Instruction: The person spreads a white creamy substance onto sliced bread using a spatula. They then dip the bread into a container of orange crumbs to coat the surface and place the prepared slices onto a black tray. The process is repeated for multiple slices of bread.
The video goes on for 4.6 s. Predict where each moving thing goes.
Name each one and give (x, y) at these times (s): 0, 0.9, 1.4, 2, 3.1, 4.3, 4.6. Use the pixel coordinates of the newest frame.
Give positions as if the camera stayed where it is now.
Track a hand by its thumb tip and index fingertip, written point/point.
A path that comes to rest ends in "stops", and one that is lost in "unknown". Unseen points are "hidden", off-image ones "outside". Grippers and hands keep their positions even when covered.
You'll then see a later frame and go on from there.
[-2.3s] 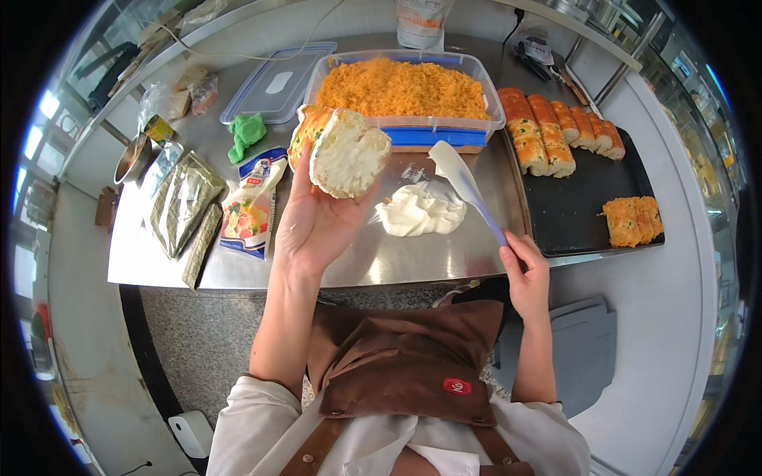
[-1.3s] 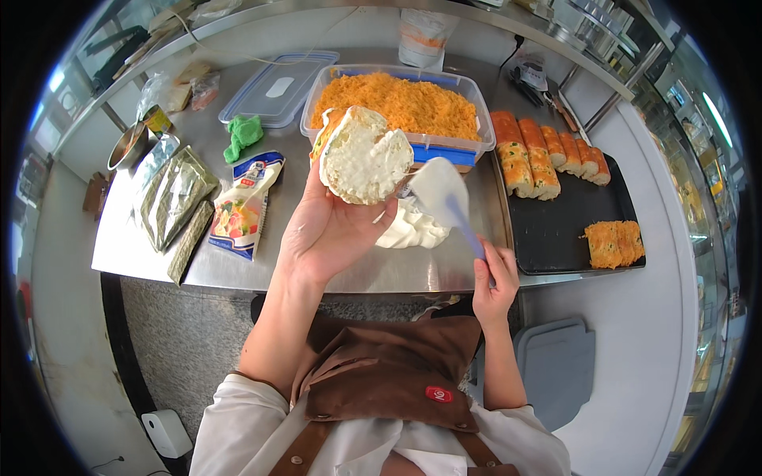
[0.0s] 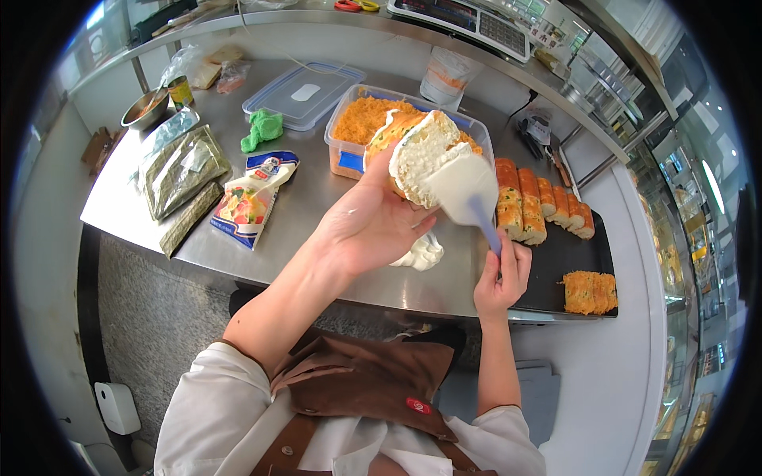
scallion bread roll piece: (417, 155) (411, 150) (403, 151) (393, 149) (386, 153) (391, 163) (388, 163)
spatula with purple handle and white blade: (479, 211) (460, 221) (453, 218) (448, 212) (429, 240) (427, 242) (455, 221)
left hand: (394, 143)/(434, 148) (386, 139)/(424, 140) (375, 142)/(413, 145) (366, 142)/(408, 144) (350, 142)/(403, 134) (360, 151)/(402, 155) (361, 157)/(391, 151)
right hand: (490, 247)/(501, 230) (485, 264)/(493, 244) (472, 277)/(475, 252) (476, 274)/(480, 251) (433, 301)/(408, 281) (459, 284)/(466, 266) (464, 277)/(466, 259)

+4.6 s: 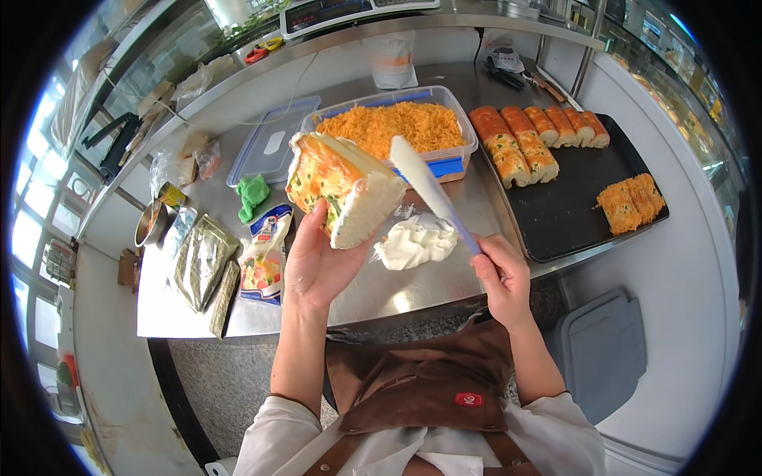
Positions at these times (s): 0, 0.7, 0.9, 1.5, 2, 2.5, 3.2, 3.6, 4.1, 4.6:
scallion bread roll piece: (343, 187) (341, 196) (343, 198) (361, 202) (330, 230) (284, 136) (368, 104) (375, 120) (369, 116) (369, 119)
spatula with purple handle and white blade: (442, 205) (445, 232) (462, 214) (455, 182) (447, 239) stops
left hand: (310, 198)/(345, 171) (330, 199)/(340, 179) (340, 201)/(345, 182) (381, 229)/(346, 190) (333, 235)/(329, 212) (286, 129)/(286, 122) (379, 102)/(364, 97) (381, 133)/(364, 115) (372, 140)/(367, 123) (372, 136)/(367, 119)
right hand: (475, 257)/(470, 238) (477, 263)/(479, 243) (488, 255)/(489, 236) (499, 232)/(497, 210) (492, 252)/(487, 240) (402, 141)/(393, 116) (430, 150)/(424, 122) (410, 90)/(400, 77) (371, 94)/(367, 79) (364, 103)/(366, 91)

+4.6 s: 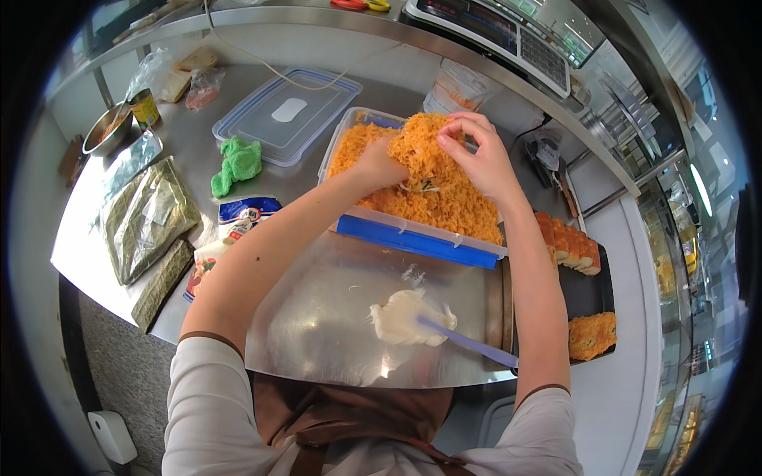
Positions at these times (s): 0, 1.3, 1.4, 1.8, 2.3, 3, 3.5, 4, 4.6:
scallion bread roll piece: (421, 154) (432, 162) (434, 163) (436, 162) (425, 153) (424, 154) (431, 151) (426, 153) (436, 153)
left hand: (408, 170)/(408, 146) (443, 140)/(453, 121) (445, 134)/(455, 114) (441, 141)/(449, 125) (368, 183)/(367, 169) (411, 161)/(416, 133) (418, 165)/(429, 146) (383, 196)/(376, 181) (419, 162)/(411, 147)
right hand: (440, 142)/(446, 129) (453, 201)/(462, 181) (457, 200)/(465, 181) (456, 173)/(465, 164) (450, 209)/(457, 192) (446, 167)/(457, 145) (438, 168)/(444, 150) (438, 215)/(449, 204) (456, 166)/(467, 167)

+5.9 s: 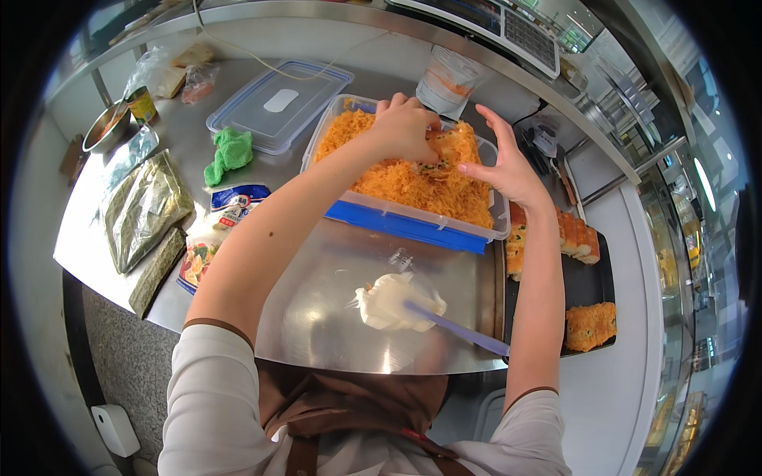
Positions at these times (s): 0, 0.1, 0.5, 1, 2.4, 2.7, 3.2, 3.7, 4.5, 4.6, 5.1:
scallion bread roll piece: (445, 148) (458, 157) (459, 159) (455, 150) (450, 153) (447, 154) (445, 152) (446, 152) (449, 150) (445, 151) (455, 136)
left hand: (432, 166)/(434, 132) (448, 172)/(451, 136) (388, 182)/(387, 150) (448, 156)/(434, 126) (445, 135)/(448, 125) (430, 153)/(429, 144) (427, 152)/(423, 138) (424, 142)/(424, 129) (438, 144)/(440, 134) (426, 135)/(424, 122) (432, 154)/(423, 154)
right hand: (460, 169)/(477, 112) (465, 176)/(474, 127) (467, 179)/(474, 146) (456, 169)/(465, 150) (454, 171)/(463, 156) (453, 171)/(460, 155) (448, 169)/(461, 156) (448, 168)/(462, 158) (448, 170)/(457, 154) (446, 173)/(458, 155) (456, 152)/(468, 142)

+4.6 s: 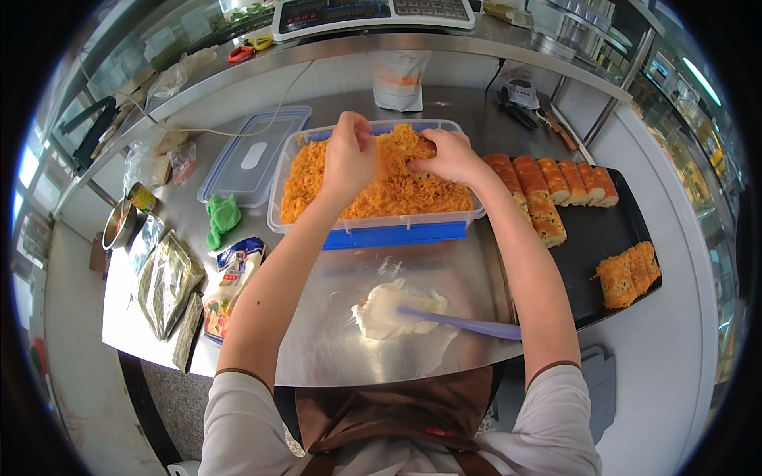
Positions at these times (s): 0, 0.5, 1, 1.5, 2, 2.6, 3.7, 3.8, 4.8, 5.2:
scallion bread roll piece: (411, 146) (411, 129) (374, 135) (381, 144) (387, 148) (395, 148) (375, 148) (373, 146) (352, 148) (351, 147)
left hand: (375, 141)/(368, 131) (380, 159)/(378, 160) (394, 155)/(380, 136) (390, 172)/(371, 149) (394, 176)/(383, 155) (400, 179)/(379, 154) (385, 167)/(377, 157) (383, 165)/(376, 156) (346, 171)/(344, 143) (342, 173)/(342, 144)
right hand: (411, 169)/(421, 147) (409, 146)/(424, 130) (386, 167)/(386, 135) (422, 190)/(418, 161) (399, 120)/(394, 114) (374, 127)/(374, 120) (434, 180)/(440, 171) (427, 173)/(434, 163) (412, 183)/(411, 169) (407, 157)/(403, 148)

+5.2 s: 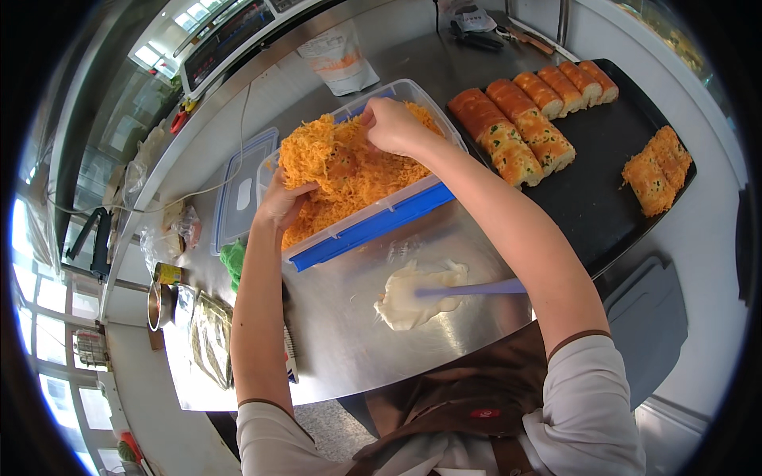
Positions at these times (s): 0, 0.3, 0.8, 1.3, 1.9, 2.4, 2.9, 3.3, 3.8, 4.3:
left hand: (315, 181)/(305, 152) (316, 179)/(305, 152) (316, 177)/(304, 153) (309, 160)/(297, 143) (325, 152)/(311, 144) (330, 147)/(320, 147) (330, 172)/(324, 148) (322, 154)/(308, 133) (326, 152)/(294, 149) (325, 154)/(294, 149)
right hand: (370, 135)/(364, 129) (382, 147)/(380, 137) (369, 162)/(368, 157) (395, 139)/(393, 130) (366, 151)/(370, 140) (367, 167)/(371, 153) (363, 160)/(368, 151) (384, 172)/(386, 149) (351, 166)/(355, 151) (363, 156)/(366, 149)

